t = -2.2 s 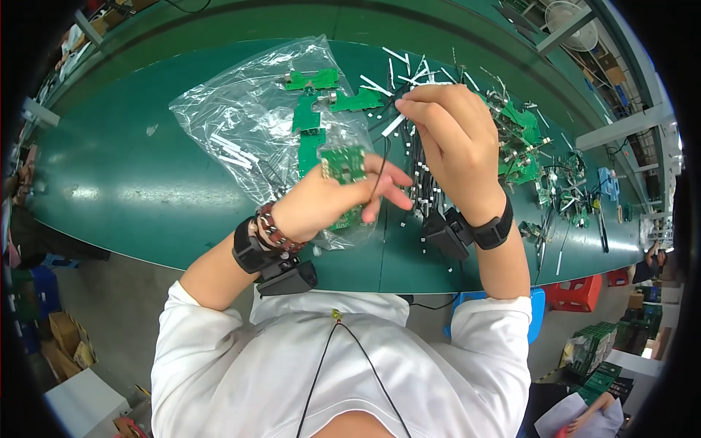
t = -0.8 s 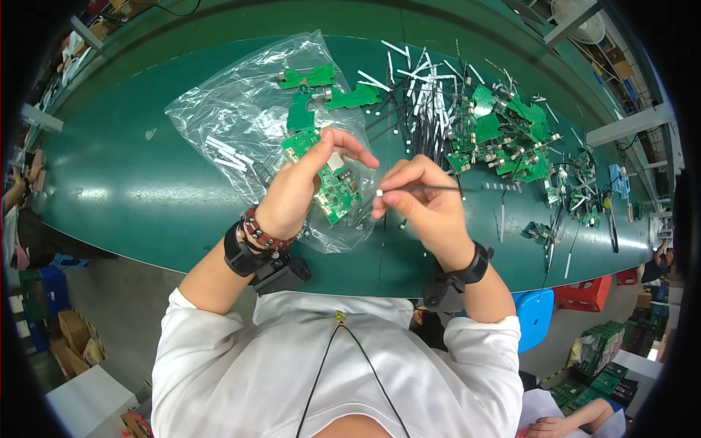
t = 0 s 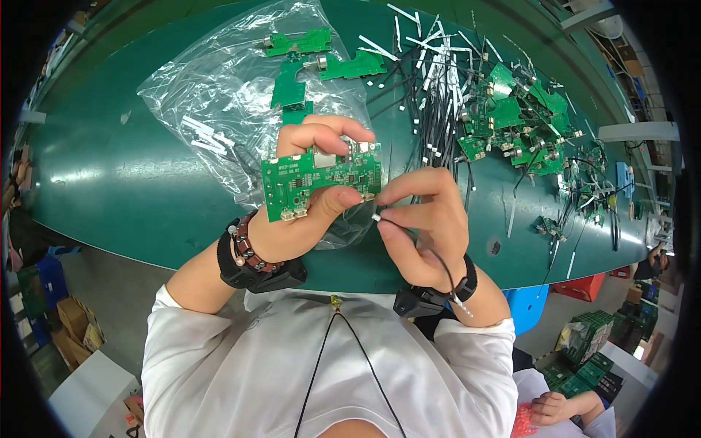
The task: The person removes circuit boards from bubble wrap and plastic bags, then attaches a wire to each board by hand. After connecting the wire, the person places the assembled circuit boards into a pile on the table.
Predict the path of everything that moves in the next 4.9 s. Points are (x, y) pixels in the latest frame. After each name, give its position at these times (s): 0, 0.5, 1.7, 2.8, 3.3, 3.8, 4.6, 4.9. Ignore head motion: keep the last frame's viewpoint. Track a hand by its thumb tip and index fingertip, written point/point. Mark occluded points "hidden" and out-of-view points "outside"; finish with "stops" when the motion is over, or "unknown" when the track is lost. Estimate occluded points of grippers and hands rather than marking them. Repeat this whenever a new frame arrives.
green circuit board: (323, 180) (319, 202) (331, 178) (331, 179) (336, 183) (344, 192) (340, 186) (343, 195)
black wire with white ends: (434, 253) (460, 216) (468, 156) (472, 255) (472, 263) (469, 266) (415, 254) (429, 271)
left hand: (363, 199)/(341, 142) (375, 211)/(375, 194) (362, 186)/(347, 148) (370, 195)/(353, 134) (368, 195)/(363, 140) (367, 199)/(373, 151) (363, 192)/(341, 186) (362, 202)/(329, 201)
right hand: (377, 220)/(392, 215) (382, 212)/(394, 208) (465, 158)/(441, 159) (387, 206)/(396, 204) (393, 195)/(400, 198) (395, 195)/(400, 200) (369, 198)/(388, 202) (368, 207)/(390, 208)

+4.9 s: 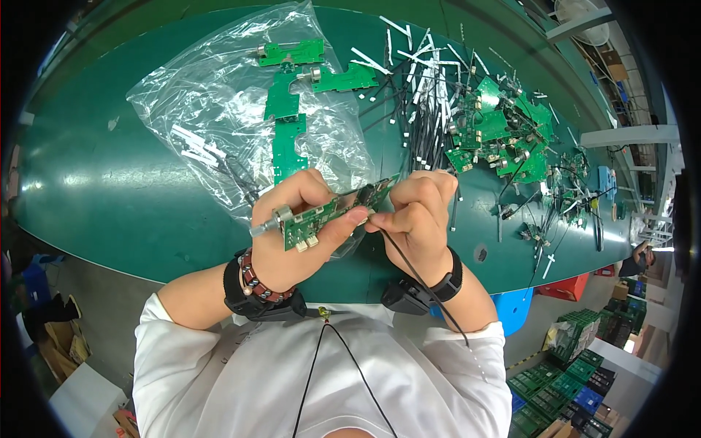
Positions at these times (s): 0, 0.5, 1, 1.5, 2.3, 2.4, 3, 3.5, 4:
green circuit board: (337, 208) (344, 172) (532, 125) hidden hidden hidden hidden hidden hidden
green circuit board: (283, 95) (283, 95) (287, 87) (290, 81) (288, 106) (263, 105) (247, 133) (274, 129) (273, 135)
black wire with white ends: (422, 279) (415, 212) hidden hidden hidden hidden hidden hidden hidden
black wire with white ends: hidden hidden hidden hidden hidden hidden (386, 79) (426, 60) (322, 67)
left hand: (356, 215)/(324, 214) (363, 201)/(344, 188) (301, 106)/(291, 78) (289, 100)/(263, 83) (268, 104)/(286, 104) (243, 97)/(270, 94) (261, 136)/(278, 96) (320, 133)/(330, 117) (332, 133)/(328, 136)
right hand: (360, 219)/(383, 221) (370, 189)/(393, 189) (557, 104)/(557, 108) (409, 87)/(413, 70) (508, 62)/(520, 52) (501, 63)/(511, 50) (384, 70)/(390, 60) (451, 11)/(445, 13) (360, 158)/(356, 144)

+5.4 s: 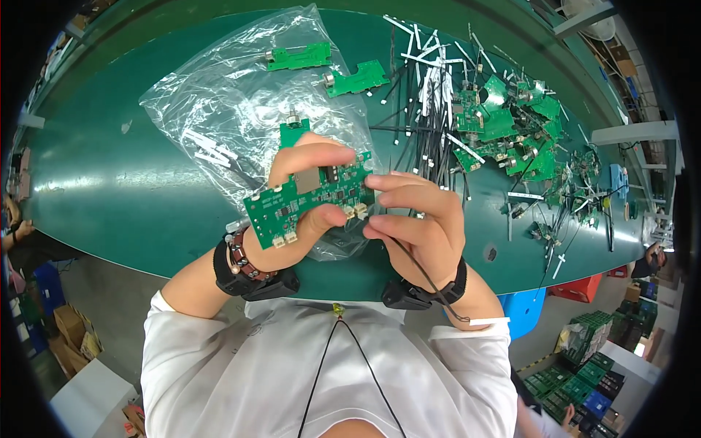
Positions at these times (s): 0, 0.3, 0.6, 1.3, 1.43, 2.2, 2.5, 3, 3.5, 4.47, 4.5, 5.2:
green circuit board: (310, 197) (315, 191) (325, 172) (327, 177) (327, 181) (331, 184) (338, 200) (330, 184) (533, 127) hidden hidden hidden
green circuit board: (294, 132) (294, 132) (294, 132) (294, 132) (294, 132) (294, 132) (294, 132) (294, 132) (294, 132) (274, 153) (270, 156) (292, 171)
black wire with white ends: (427, 274) (429, 273) (427, 268) (383, 253) (383, 245) (375, 240) (373, 243) (371, 277) hidden hidden hidden hidden
left hand: (350, 222)/(343, 149) (352, 213)/(350, 135) (333, 171)/(368, 145) (344, 177)/(364, 155) (347, 181)/(367, 158) (342, 179)/(364, 158) (346, 199)/(373, 172) (344, 207)/(358, 191) (342, 189)/(350, 171) (289, 111)/(304, 100) (287, 110)/(304, 100) (291, 119)/(323, 128)
right hand: (365, 218)/(380, 217) (367, 214)/(381, 216) (368, 204)/(383, 205) (374, 191)/(375, 192) (375, 191)/(375, 195) (371, 188)/(378, 202) (372, 198)/(381, 204) (366, 208)/(372, 212) (578, 108)/(564, 114) (481, 124)/(490, 123) (495, 123)/(505, 124) (414, 162)/(410, 159)

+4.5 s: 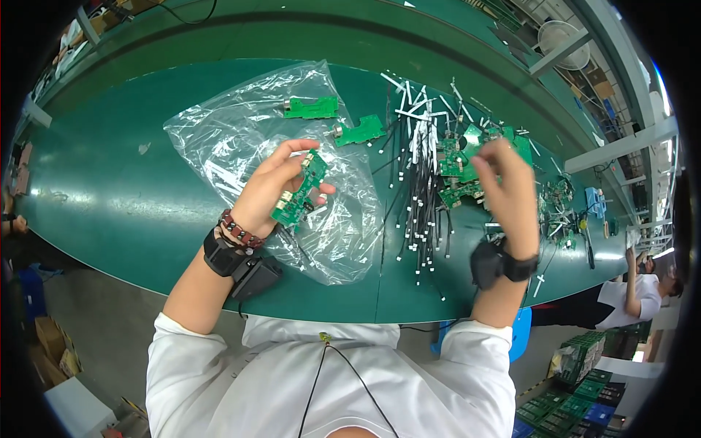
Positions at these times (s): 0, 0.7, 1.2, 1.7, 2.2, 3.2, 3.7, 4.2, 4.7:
green circuit board: (301, 189) (315, 203) (316, 210) (335, 235) (331, 234) (337, 225) (303, 213) (347, 212) (334, 223)
black wire with white ends: hidden (406, 222) (396, 243) (407, 269) (415, 241) (413, 222) (396, 316) (419, 293) (405, 300)
left hand: (306, 154)/(319, 147) (308, 162)/(333, 172) (324, 188)/(337, 170) (342, 207)/(358, 187) (353, 219)/(358, 205) (358, 223)/(351, 198) (290, 175)/(304, 172) (351, 214)/(368, 185) (349, 239)/(346, 200)
right hand: (473, 166)/(481, 166) (408, 200)/(404, 199) (392, 219)/(383, 206) (360, 248)/(362, 207) (378, 233)/(379, 204) (366, 232)/(367, 217) (349, 279)/(350, 280) (355, 295)/(355, 290) (376, 251)/(383, 252)

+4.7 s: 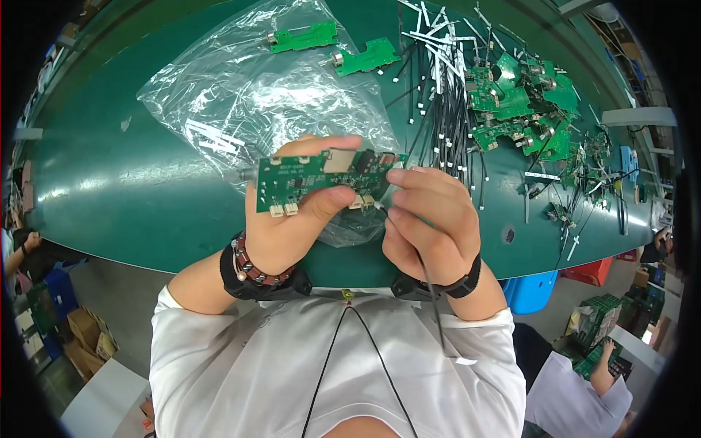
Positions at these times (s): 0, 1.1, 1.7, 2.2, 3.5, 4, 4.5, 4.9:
green circuit board: (326, 181) (324, 172) (295, 168) (466, 155) hidden hidden hidden hidden
green circuit board: (366, 57) (366, 57) (366, 57) (366, 57) (326, 90) (351, 154) (347, 140) (292, 156)
black wire with white ends: (427, 279) (388, 257) (361, 270) (498, 70) hidden hidden hidden hidden
black wire with white ends: hidden hidden hidden hidden hidden hidden (497, 69) (519, 141)
left hand: (352, 199)/(345, 145) (340, 170)/(333, 157) (309, 168)/(303, 155) (365, 200)/(367, 173) (324, 130)/(305, 82) (361, 186)/(358, 107) (352, 160)/(359, 102) (308, 125)/(324, 114)
right hand: (390, 210)/(399, 215) (375, 211)/(378, 216) (356, 211)/(370, 214) (514, 134)/(524, 133) (308, 75)/(315, 43) (450, 89)/(455, 72) (491, 62)/(493, 59) (522, 85)/(517, 73)

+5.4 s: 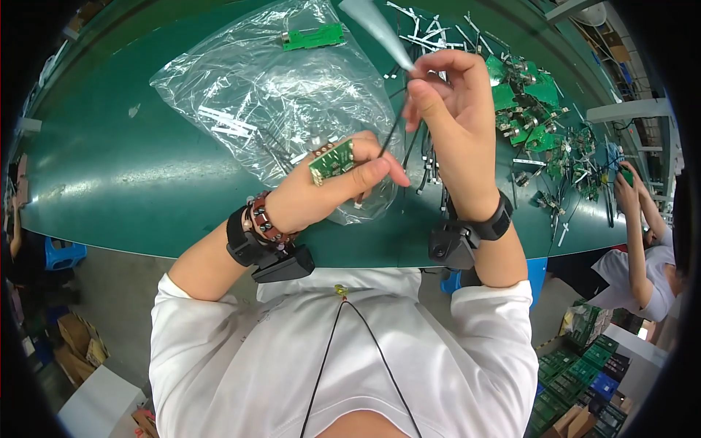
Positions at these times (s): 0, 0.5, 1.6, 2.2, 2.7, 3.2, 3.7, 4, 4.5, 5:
green circuit board: (334, 162) (303, 165) (351, 149) (348, 133) (346, 145) (352, 157) (319, 143) (313, 132) (326, 138) (550, 100)
black wire with white ends: (396, 118) (320, 127) (466, 189) (455, 228) (481, 187) (450, 226) (393, 235) (373, 237) (387, 234) hidden
left hand: (390, 166)/(396, 181) (358, 156)/(365, 166) (341, 135)/(352, 115) (363, 129)/(371, 101) (375, 153)/(377, 108) (376, 171)/(374, 118) (332, 143)/(338, 129) (326, 134)/(334, 130) (342, 143)/(340, 132) (363, 155)/(376, 132)
right hand: (409, 88)/(418, 76) (361, 176)/(368, 165) (392, 181)/(396, 176) (399, 159)/(408, 156) (402, 180)/(414, 172) (389, 178)/(402, 173) (378, 173)/(384, 163) (378, 170)/(381, 158) (378, 170)/(385, 167) (580, 74)/(571, 81)

